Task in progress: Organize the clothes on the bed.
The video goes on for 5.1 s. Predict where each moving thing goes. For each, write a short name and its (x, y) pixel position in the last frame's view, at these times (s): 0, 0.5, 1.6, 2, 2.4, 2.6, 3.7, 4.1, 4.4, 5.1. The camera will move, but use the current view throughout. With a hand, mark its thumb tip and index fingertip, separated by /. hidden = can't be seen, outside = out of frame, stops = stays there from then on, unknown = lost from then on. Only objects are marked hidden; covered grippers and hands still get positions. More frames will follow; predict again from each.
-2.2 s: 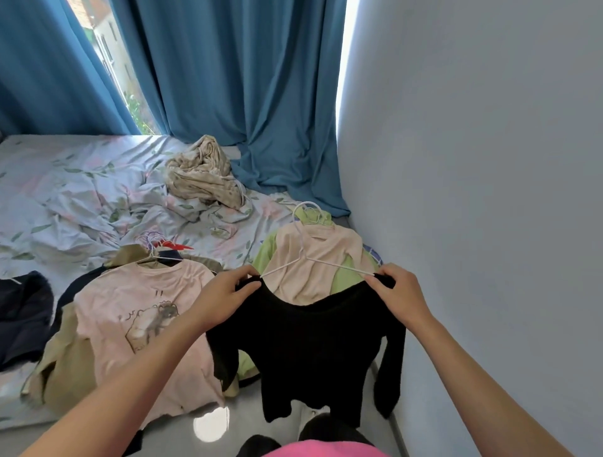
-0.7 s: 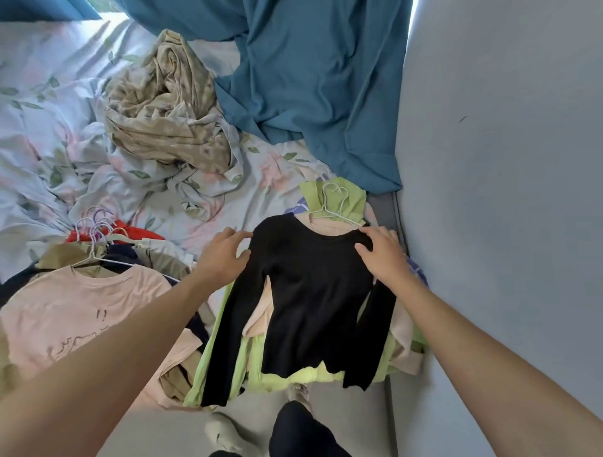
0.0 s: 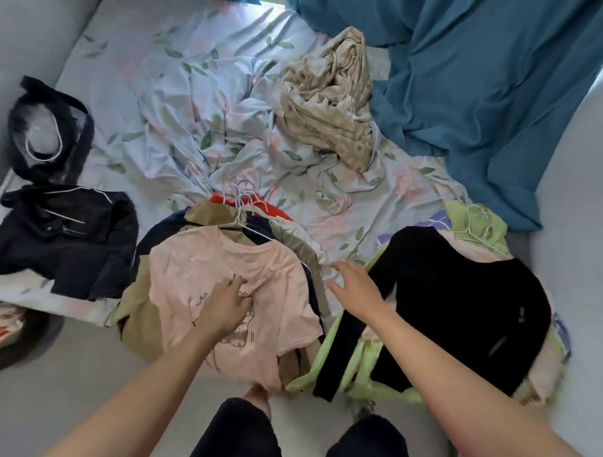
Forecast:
pink cartoon-print T-shirt: (236, 302) (232, 308) (250, 359) (355, 445) (419, 448) (437, 422) (427, 324) (445, 317) stops
tan and black hooded jacket: (139, 316) (139, 316) (139, 316) (139, 316) (139, 316) (139, 316) (139, 316) (139, 316) (139, 316) (227, 296)
left hand: (247, 299)/(246, 282) (190, 250)/(190, 232) (192, 337)/(181, 354) outside outside (452, 426)/(428, 440) (449, 255)/(445, 239) (423, 271)/(413, 252) (325, 280)/(314, 265) (189, 240)/(179, 216)
right hand: (328, 279)/(332, 265) (273, 256)/(279, 237) (313, 351)/(322, 364) outside outside outside (566, 275)/(571, 263) (511, 279)/(513, 265) (407, 279)/(409, 264) (252, 253)/(262, 229)

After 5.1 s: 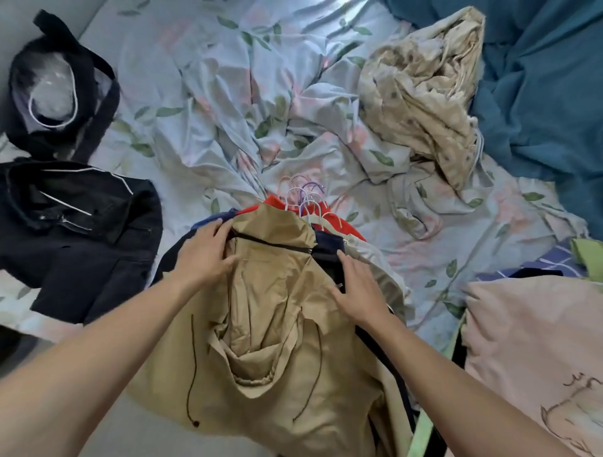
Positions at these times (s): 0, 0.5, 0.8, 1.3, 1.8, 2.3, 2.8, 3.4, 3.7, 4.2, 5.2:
tan and black hooded jacket: (273, 335) (273, 341) (274, 379) outside hidden hidden hidden hidden hidden hidden outside
left hand: (241, 256)/(230, 221) (236, 270)/(215, 263) (222, 322)/(211, 318) unknown
right hand: (328, 284)/(341, 252) (322, 281)/(336, 287) (342, 330)/(363, 345) unknown

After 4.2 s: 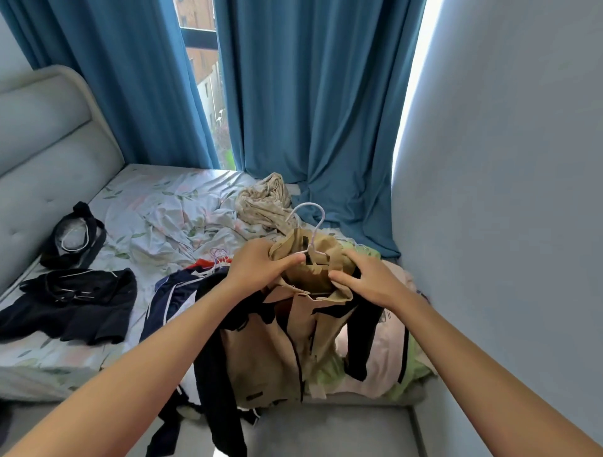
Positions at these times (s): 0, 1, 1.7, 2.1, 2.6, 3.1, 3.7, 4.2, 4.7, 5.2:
tan and black hooded jacket: (287, 339) (385, 387) (371, 331) (369, 316) (361, 302) (352, 320) (367, 310) stops
white and navy track jacket: (179, 311) (179, 311) (179, 311) (179, 311) (179, 311) (179, 311) (179, 311) (220, 315) (217, 307) (212, 321)
left hand: (302, 252)/(269, 267) (368, 313)/(353, 319) (349, 270)/(343, 274) (348, 244)/(342, 247) (345, 231)/(339, 232) (332, 264)/(326, 258) (255, 293)/(249, 288) (204, 280)/(197, 273) (203, 278)/(193, 287) (194, 290)/(178, 305)
right hand: (329, 273)/(332, 259) (437, 315)/(445, 325) (415, 272)/(430, 285) (402, 244)/(410, 253) (384, 229)/(391, 235) (365, 259)/(366, 250) (286, 279)/(286, 269) (243, 288)/(248, 281) (235, 278)/(246, 284) (235, 292)/(252, 295)

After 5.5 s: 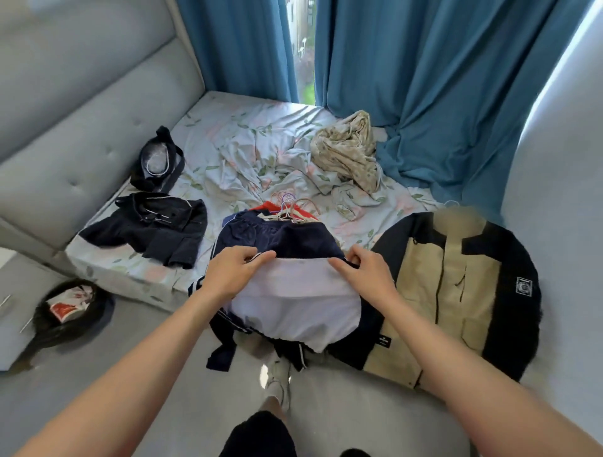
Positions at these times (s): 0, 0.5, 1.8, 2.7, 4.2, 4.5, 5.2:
white and navy track jacket: (292, 302) (317, 345) (384, 377) (420, 350) (427, 303) (444, 302) (444, 302)
left hand: (272, 250)/(241, 266) (315, 286)/(275, 311) (403, 330)/(342, 331) (439, 320)/(396, 313) (440, 199)/(436, 189) (408, 215)/(404, 205) (284, 225)/(275, 216)
right hand: (330, 258)/(353, 269) (339, 230)/(351, 226) (540, 254)/(537, 287) (540, 317)/(571, 363) (515, 197)/(525, 195) (472, 213)/(475, 208) (343, 213)/(347, 208)

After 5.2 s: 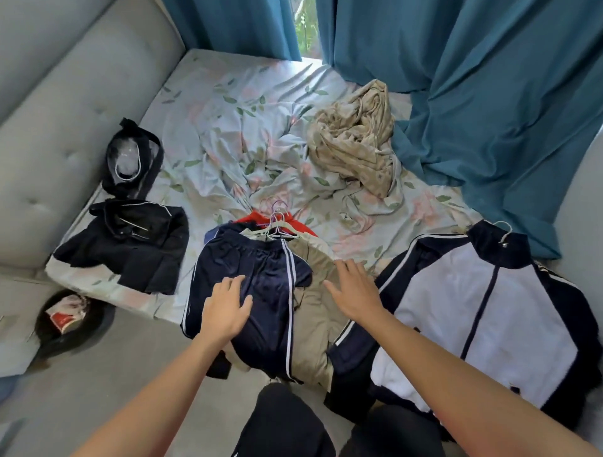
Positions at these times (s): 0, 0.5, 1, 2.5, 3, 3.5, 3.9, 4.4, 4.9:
navy striped track pants: (250, 297) (250, 297) (245, 297) outside outside outside outside outside outside
left hand: (250, 295)/(241, 277) (234, 259)/(230, 245) (241, 241)/(236, 238) outside outside (277, 410)/(296, 425) (289, 397)/(311, 364) outside/(245, 424) outside
right hand: (327, 280)/(336, 266) (276, 262)/(286, 252) (283, 256)/(287, 257) outside outside (384, 425)/(353, 455) outside outside outside

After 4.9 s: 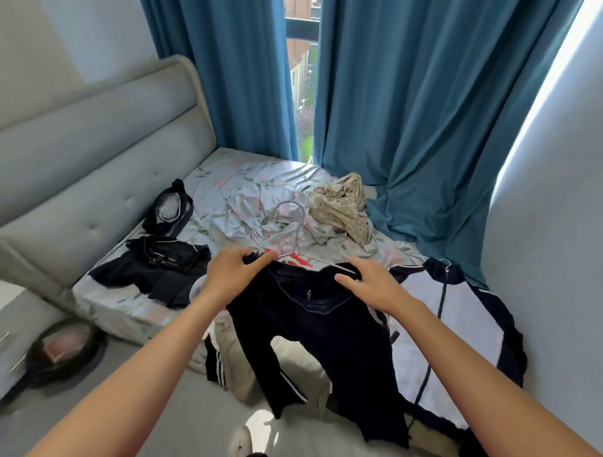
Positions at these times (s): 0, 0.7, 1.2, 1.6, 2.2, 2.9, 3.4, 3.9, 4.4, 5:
navy striped track pants: (320, 335) (137, 320) (90, 290) (105, 260) (127, 242) (160, 278) (170, 271) stops
olive hooded jacket with tag: (240, 363) (240, 363) (240, 363) (240, 363) (240, 363) (240, 363) (240, 363) (240, 363) (273, 296) (258, 291)
left hand: (275, 251)/(241, 268) (65, 252)/(29, 281) (8, 231)/(10, 259) (27, 215)/(27, 229) (98, 200)/(92, 205) (160, 237)/(167, 230) (195, 251)/(201, 245) (252, 270)/(253, 266) (264, 268)/(256, 270) (261, 260)/(258, 260)
right hand: (335, 274)/(342, 277) (162, 265)/(161, 266) (116, 234)/(116, 241) (122, 212)/(123, 215) (150, 217)/(147, 220) (189, 242)/(198, 240) (215, 259)/(223, 255) (283, 281)/(289, 275) (304, 278)/(311, 278) (296, 274)/(300, 278)

